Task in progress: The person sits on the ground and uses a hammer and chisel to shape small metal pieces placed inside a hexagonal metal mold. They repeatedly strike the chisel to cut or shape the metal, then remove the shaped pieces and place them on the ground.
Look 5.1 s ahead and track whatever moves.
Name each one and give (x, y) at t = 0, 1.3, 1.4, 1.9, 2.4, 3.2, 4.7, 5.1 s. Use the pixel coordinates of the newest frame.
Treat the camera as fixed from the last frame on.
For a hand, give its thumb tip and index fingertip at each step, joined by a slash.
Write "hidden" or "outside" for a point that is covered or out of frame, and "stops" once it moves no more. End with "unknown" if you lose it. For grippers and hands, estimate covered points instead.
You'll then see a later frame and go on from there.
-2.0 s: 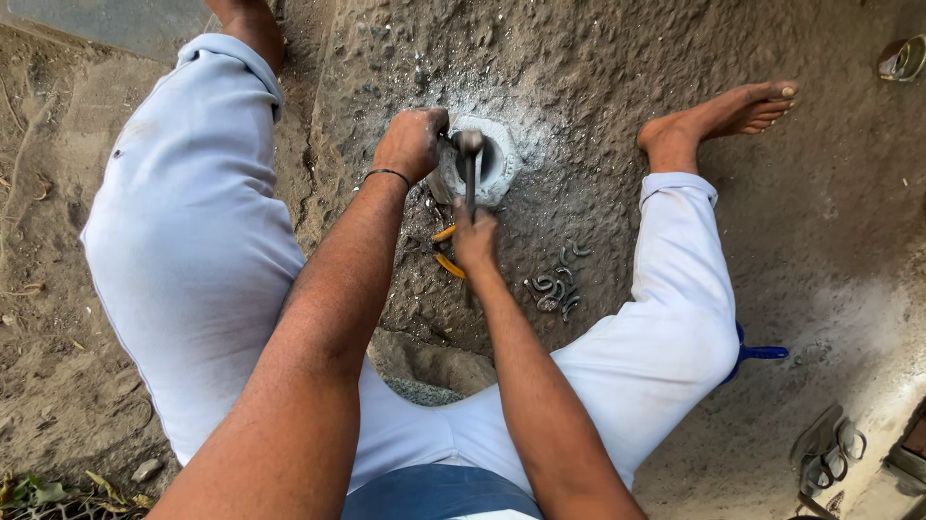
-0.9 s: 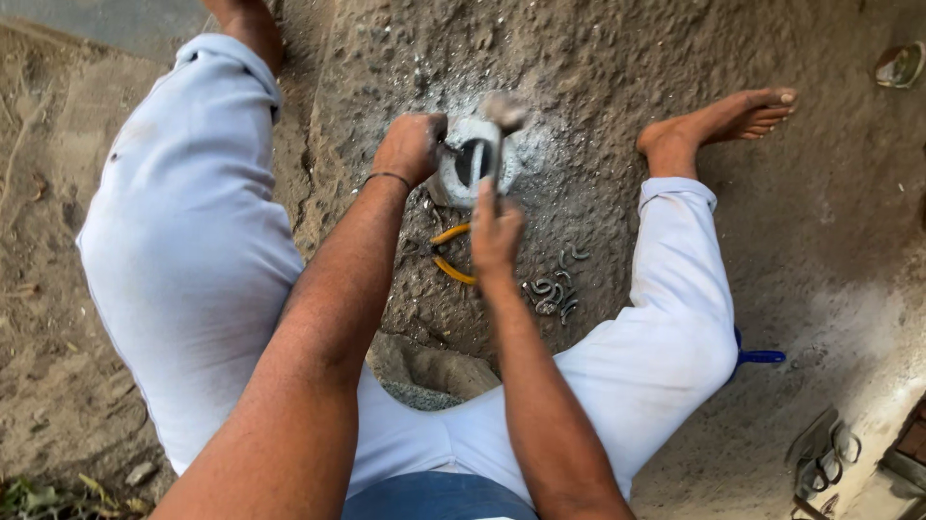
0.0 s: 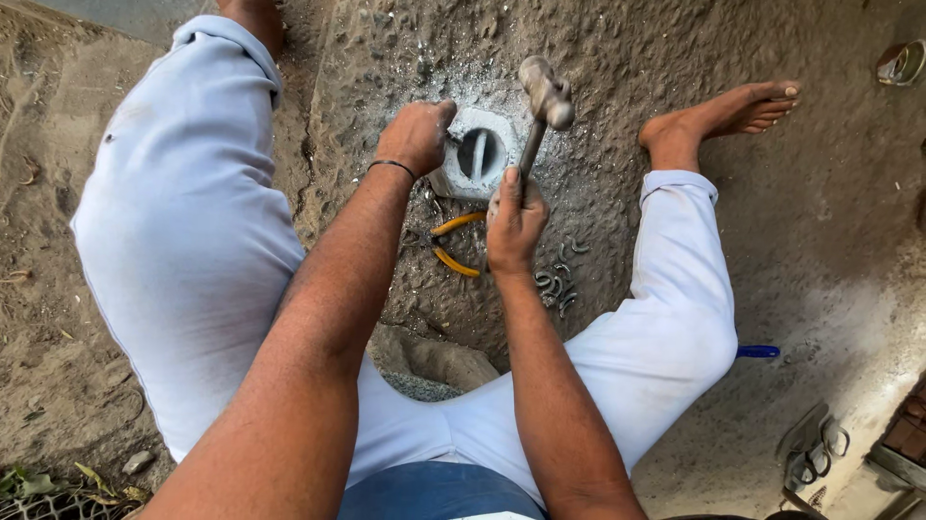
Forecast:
ball-peen hammer: (530, 147) (504, 160) (491, 164) (531, 149) (532, 147) (478, 169) (514, 157) (482, 179)
left hand: (434, 128)/(452, 118) (433, 134)/(439, 131) (431, 132)/(438, 130) (432, 132)/(435, 128) (424, 132)/(435, 128) (434, 115)/(443, 116) stops
right hand: (503, 171)/(491, 197) (489, 173)/(478, 203) (478, 176)/(469, 207) (505, 167)/(493, 201) (512, 161)/(496, 197) (468, 169)/(463, 207) (494, 170)/(481, 199) (472, 178)/(461, 204)

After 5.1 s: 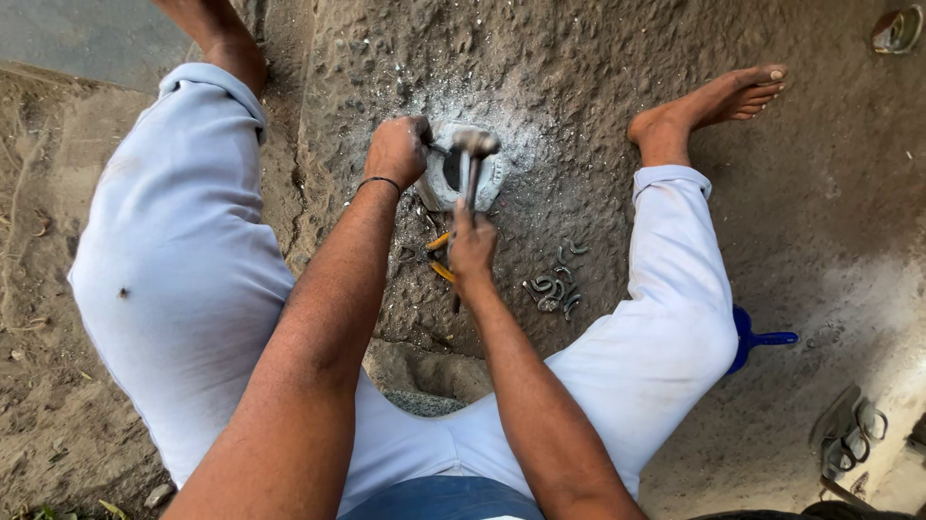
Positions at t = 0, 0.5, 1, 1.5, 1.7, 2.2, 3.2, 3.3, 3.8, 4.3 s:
ball-peen hammer: (470, 191) (461, 190) (463, 188) (466, 198) (495, 171) (480, 178) (499, 165) (488, 168) (429, 229) (425, 253)
small curved metal piece: (437, 147) (434, 145) (438, 146) (437, 146) (440, 140) (438, 142) (442, 142) (441, 144) (432, 125) (511, 157)
left hand: (417, 142)/(432, 137) (418, 143)/(433, 139) (419, 141)/(434, 135) (416, 142)/(429, 139) (418, 141)/(432, 137) (422, 137)/(436, 137) (431, 138)/(436, 135) (432, 138)/(434, 137) (421, 124)/(424, 119) (495, 164)/(498, 155)
right hand: (460, 190)/(452, 216) (453, 192)/(453, 224) (455, 194)/(451, 224) (455, 193)/(452, 223) (480, 185)/(473, 212) (468, 182)/(466, 217) (478, 180)/(471, 210) (468, 184)/(465, 211) (422, 239)/(441, 244) (511, 157)/(521, 149)

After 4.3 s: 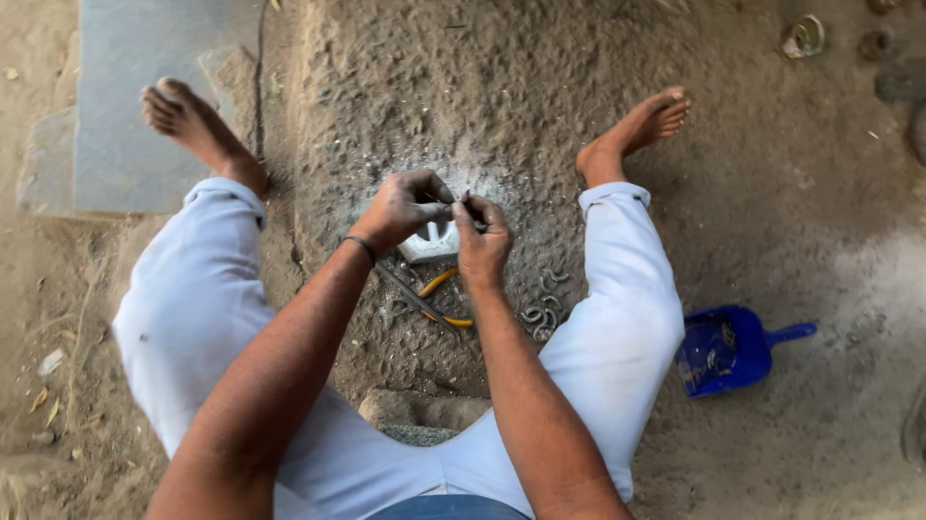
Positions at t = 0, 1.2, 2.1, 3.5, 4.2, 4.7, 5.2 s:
ball-peen hammer: (407, 290) (407, 290) (407, 290) (407, 290) (398, 284) (404, 261) (436, 256)
small curved metal piece: (457, 204) hidden hidden (448, 151) (438, 159) (434, 125) (409, 187)
left hand: (444, 211)/(445, 203) (417, 160)/(416, 155) (419, 170)/(425, 171) (442, 157)/(456, 148) (423, 151)/(434, 147) (419, 124)/(428, 116) (407, 183)/(410, 172)
right hand: (458, 204)/(466, 196) (434, 243)/(442, 233) (437, 233)/(442, 227) (441, 229)/(444, 229) (404, 303)/(414, 285) (406, 280)/(415, 286) (427, 275)/(436, 287)

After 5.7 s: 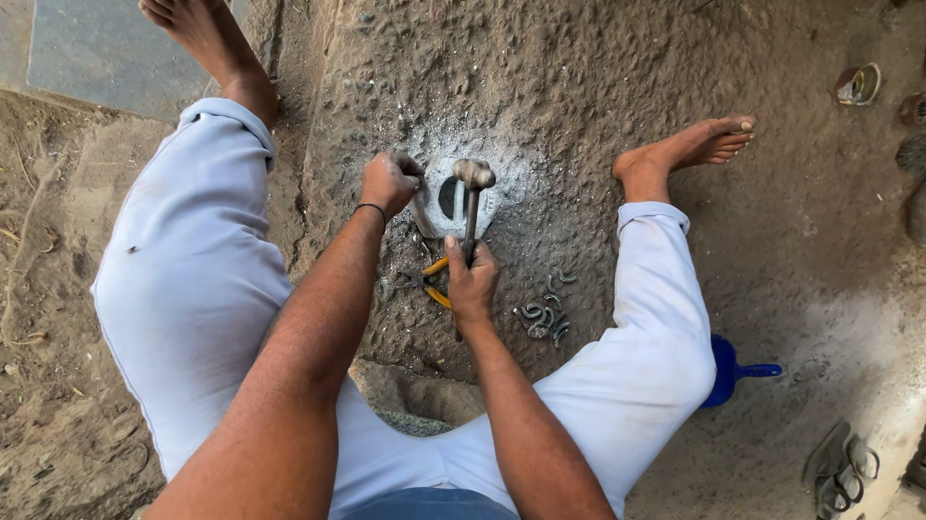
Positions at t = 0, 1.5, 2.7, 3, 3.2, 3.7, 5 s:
ball-peen hammer: (470, 224) (489, 211) (434, 246) (470, 209) (482, 210) (502, 203) (450, 234)
right hand: (451, 236)/(454, 257) (475, 226)/(466, 251) (423, 249)/(426, 273) (454, 226)/(456, 252) (459, 227)/(460, 256) (477, 225)/(468, 250) (437, 227)/(437, 253)

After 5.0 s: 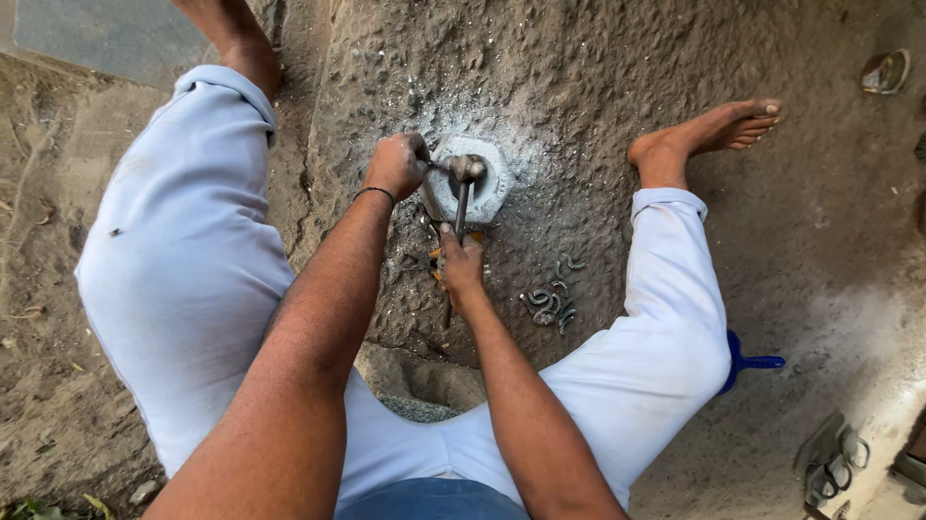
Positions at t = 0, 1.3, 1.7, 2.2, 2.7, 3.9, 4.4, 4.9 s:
ball-peen hammer: (460, 217) (471, 201) (464, 208) (460, 215) (459, 208) (480, 202) (487, 199) (470, 203)
right hand: (446, 209)/(445, 236) (460, 210)/(452, 237) (451, 210)/(450, 242) (444, 212)/(449, 247) (448, 207)/(452, 240) (466, 206)/(462, 234) (472, 203)/(467, 234) (457, 205)/(456, 237)

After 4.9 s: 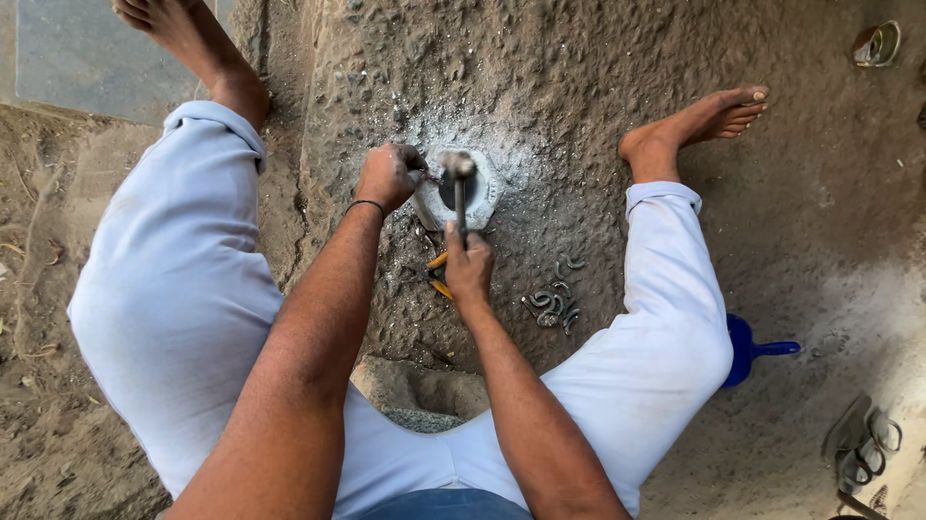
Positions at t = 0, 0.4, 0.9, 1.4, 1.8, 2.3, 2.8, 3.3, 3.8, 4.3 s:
ball-peen hammer: (460, 211) (451, 232) (415, 289) stops
small curved metal piece: (431, 176) (427, 174) (476, 186) hidden hidden hidden hidden hidden hidden hidden
left hand: (423, 173)/(427, 164) (422, 169)/(428, 165) (472, 178)/(459, 171) (454, 148)/(441, 111) (481, 110)/(476, 85) (490, 111)/(476, 93) (488, 123)/(478, 105) (490, 123)/(484, 99) (493, 127)/(487, 99) (505, 110)/(503, 83)
right hand: (448, 214)/(450, 245) (430, 234)/(438, 260) (479, 190)/(477, 190) (488, 188)/(496, 181) (455, 211)/(469, 183) (470, 191)/(478, 184) (470, 194)/(477, 191) (473, 194)/(482, 191) (474, 190)/(483, 189) (535, 147)/(539, 143)

